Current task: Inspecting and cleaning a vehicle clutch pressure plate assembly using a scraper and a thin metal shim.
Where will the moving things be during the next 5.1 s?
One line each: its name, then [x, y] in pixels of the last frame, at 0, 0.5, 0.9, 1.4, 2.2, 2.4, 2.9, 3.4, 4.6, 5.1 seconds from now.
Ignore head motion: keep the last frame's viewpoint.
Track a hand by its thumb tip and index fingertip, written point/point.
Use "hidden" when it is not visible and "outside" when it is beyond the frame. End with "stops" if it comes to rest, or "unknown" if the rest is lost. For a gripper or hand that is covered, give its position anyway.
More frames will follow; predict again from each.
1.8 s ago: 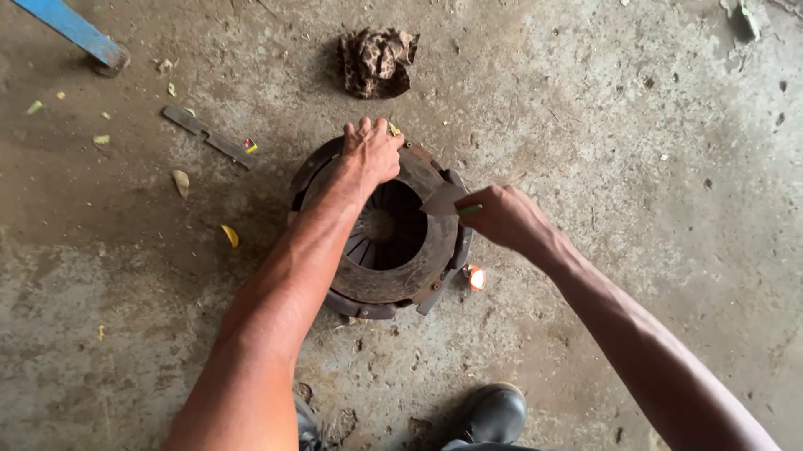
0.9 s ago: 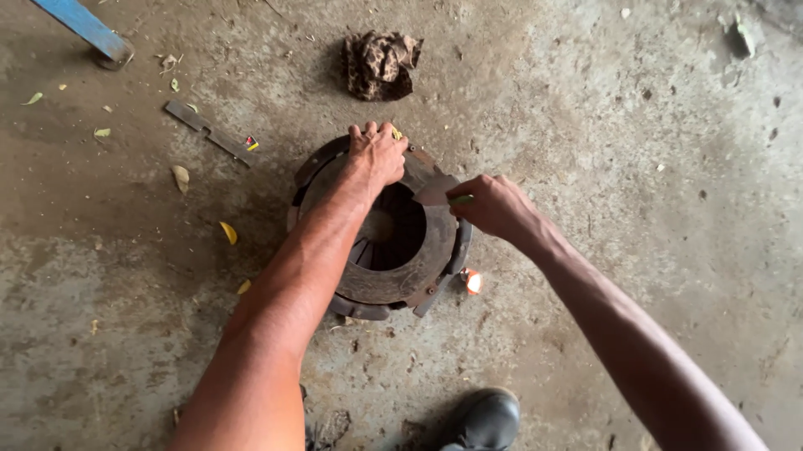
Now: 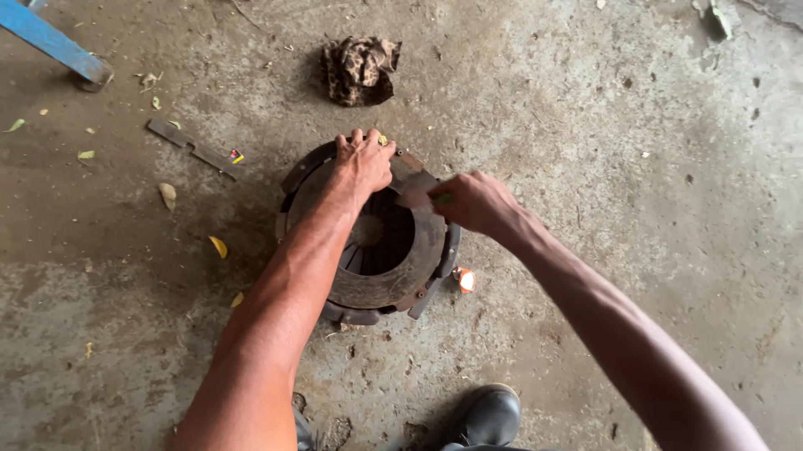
green-handled scraper: [430, 197] [436, 188] [487, 192] [479, 216] stops
notched flat metal shim: [193, 149] [193, 149] [193, 149] [193, 149] [193, 149] [193, 149] [158, 173] [234, 77] [391, 135] [380, 122]
round clutch pressure plate: [369, 231] [372, 228] [365, 224] [355, 221] [349, 240] stops
left hand: [383, 166]/[391, 145] [388, 167]/[402, 145] [400, 174]/[411, 156] [395, 175]/[410, 154] [316, 134]/[324, 117] [232, 167]/[224, 151] [216, 178]/[223, 171] [267, 83]/[247, 80] [323, 97]/[349, 91] [349, 87]/[349, 92]
right hand: [433, 205]/[429, 199] [433, 200]/[431, 191] [488, 207]/[494, 192] [441, 261]/[440, 256] [449, 212]/[453, 208] [396, 199]/[399, 193] [325, 206]/[327, 198] [327, 187]/[340, 155] [392, 131]/[387, 139] [392, 130]/[394, 141]

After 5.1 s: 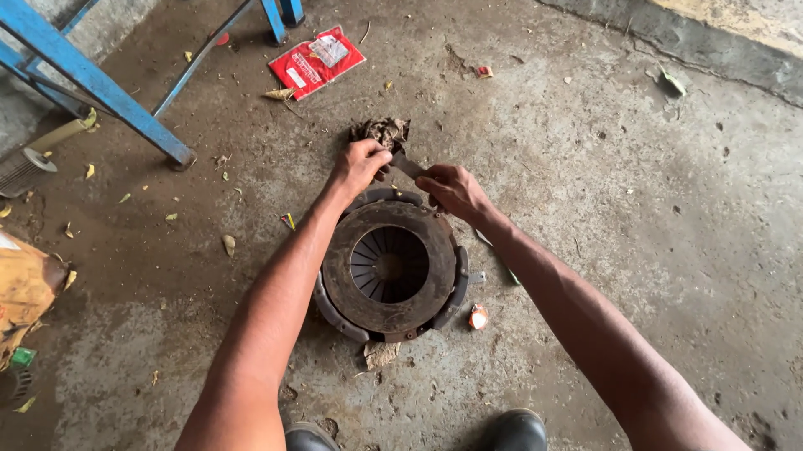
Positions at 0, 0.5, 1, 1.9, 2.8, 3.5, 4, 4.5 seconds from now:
notched flat metal shim: [410, 168] [416, 171] [455, 223] [475, 240] [475, 239] [470, 234] [459, 225] [463, 232]
round clutch pressure plate: [389, 264] [389, 264] [389, 264] [406, 267] stops
left hand: [387, 154]/[387, 158] [400, 152]/[399, 161] [399, 212]/[405, 215] [426, 232]/[439, 207] [432, 226]/[441, 216] [426, 224]/[433, 216] [426, 228]/[437, 219] [433, 237]/[435, 199]
right hand: [420, 180]/[423, 190] [424, 184]/[427, 188] [469, 235]/[463, 227] [484, 248]/[473, 242] [490, 253]/[476, 244] [483, 249]/[470, 232] [473, 233]/[460, 225] [471, 244]/[464, 235]

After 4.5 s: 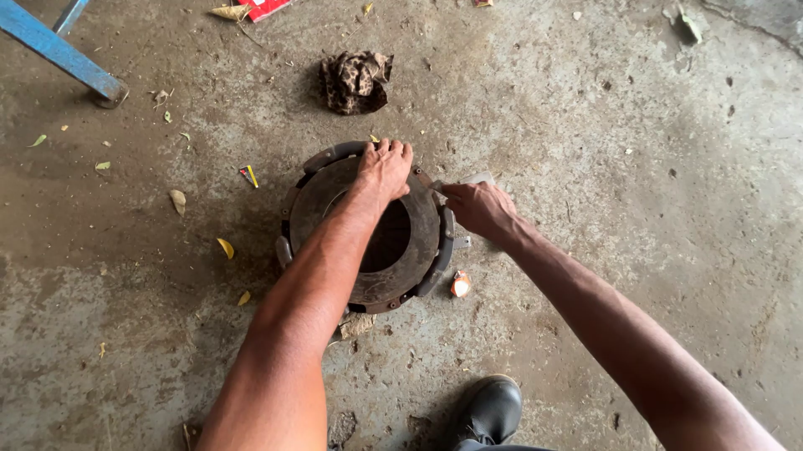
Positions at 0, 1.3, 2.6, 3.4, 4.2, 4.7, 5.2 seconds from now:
notched flat metal shim: [438, 188] [437, 201] [417, 205] [406, 206] [411, 214] [413, 225] [415, 227]
round clutch pressure plate: [366, 229] [364, 231] [343, 250] [335, 251] stops
left hand: [402, 189]/[406, 144] [376, 162]/[378, 145] [337, 183]/[343, 162] [369, 186]/[376, 170] [378, 192]/[381, 171] stops
right hand: [446, 200]/[438, 189] [452, 212]/[438, 204] [425, 210]/[416, 207] [419, 215]/[412, 212] [423, 224]/[407, 218] [432, 239]/[411, 225] [423, 235]/[411, 231]

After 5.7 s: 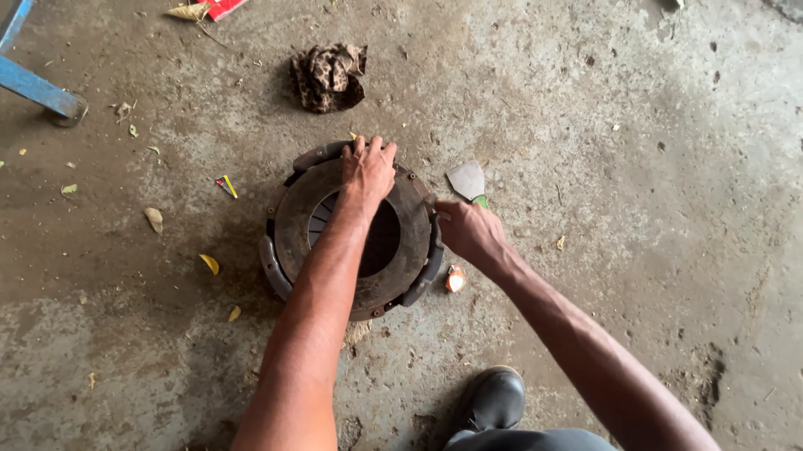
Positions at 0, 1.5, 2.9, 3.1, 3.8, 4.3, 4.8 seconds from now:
right hand: [447, 211]/[431, 208] [444, 213]/[434, 203] [442, 219]/[434, 208] [440, 221]/[433, 206] [450, 209]/[436, 202] [451, 212]/[430, 208] [446, 194]/[434, 195]

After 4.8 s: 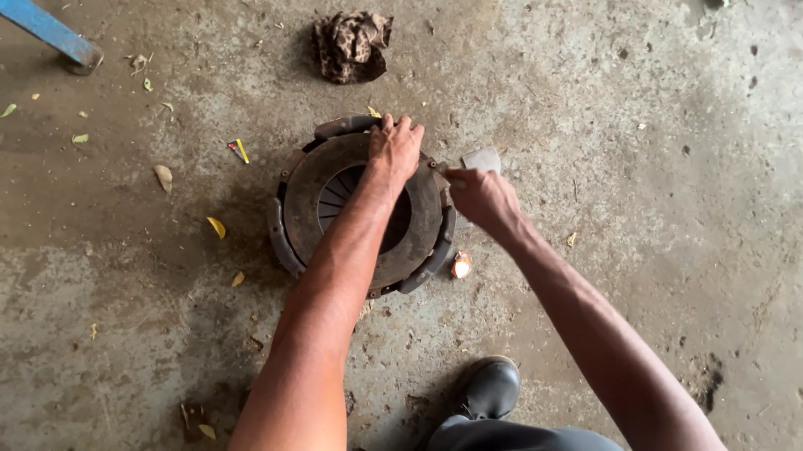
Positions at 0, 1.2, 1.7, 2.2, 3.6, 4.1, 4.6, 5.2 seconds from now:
notched flat metal shim: [445, 174] [438, 181] [440, 172] [440, 168] [456, 170] [483, 157] [478, 143] [485, 168]
left hand: [408, 149]/[415, 132] [406, 152]/[414, 134] [407, 149]/[415, 131] [408, 150]/[417, 130] [410, 143]/[417, 129] [406, 147]/[413, 129] [410, 138]/[419, 123] [449, 129]/[448, 121]
right hand: [462, 176]/[449, 176] [444, 187]/[439, 173] [447, 180]/[438, 169] [444, 171]/[435, 160] [456, 187]/[449, 159] [456, 158]/[437, 147] [455, 146]/[432, 146] [473, 144]/[458, 146]

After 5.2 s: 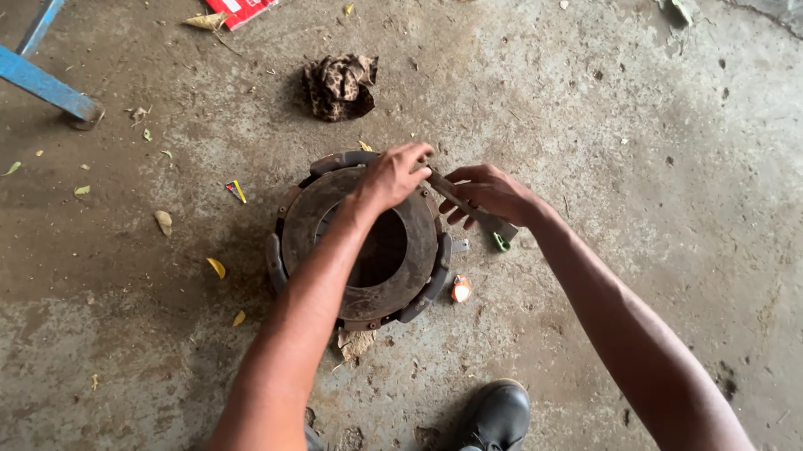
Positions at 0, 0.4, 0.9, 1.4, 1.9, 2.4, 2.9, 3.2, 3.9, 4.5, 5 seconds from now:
notched flat metal shim: [468, 204] [478, 140] [471, 163] [461, 167] [450, 190] [455, 187] [441, 178] [419, 175] [459, 160] [450, 171] [478, 184]
left hand: [431, 171]/[430, 163] [422, 149]/[423, 157] [377, 164]/[375, 147] [380, 178]/[376, 153] [401, 185]/[386, 155] [401, 185]/[385, 156] [400, 188]/[387, 160] stops
right hand: [452, 184]/[440, 186] [472, 156]/[445, 155] [444, 179]/[439, 175] [435, 181]/[432, 181] [433, 201]/[435, 198] [438, 202]/[432, 200] [432, 192]/[429, 191] [425, 193]/[428, 191] [443, 189]/[439, 187] [439, 193]/[437, 190] [452, 212]/[445, 216]

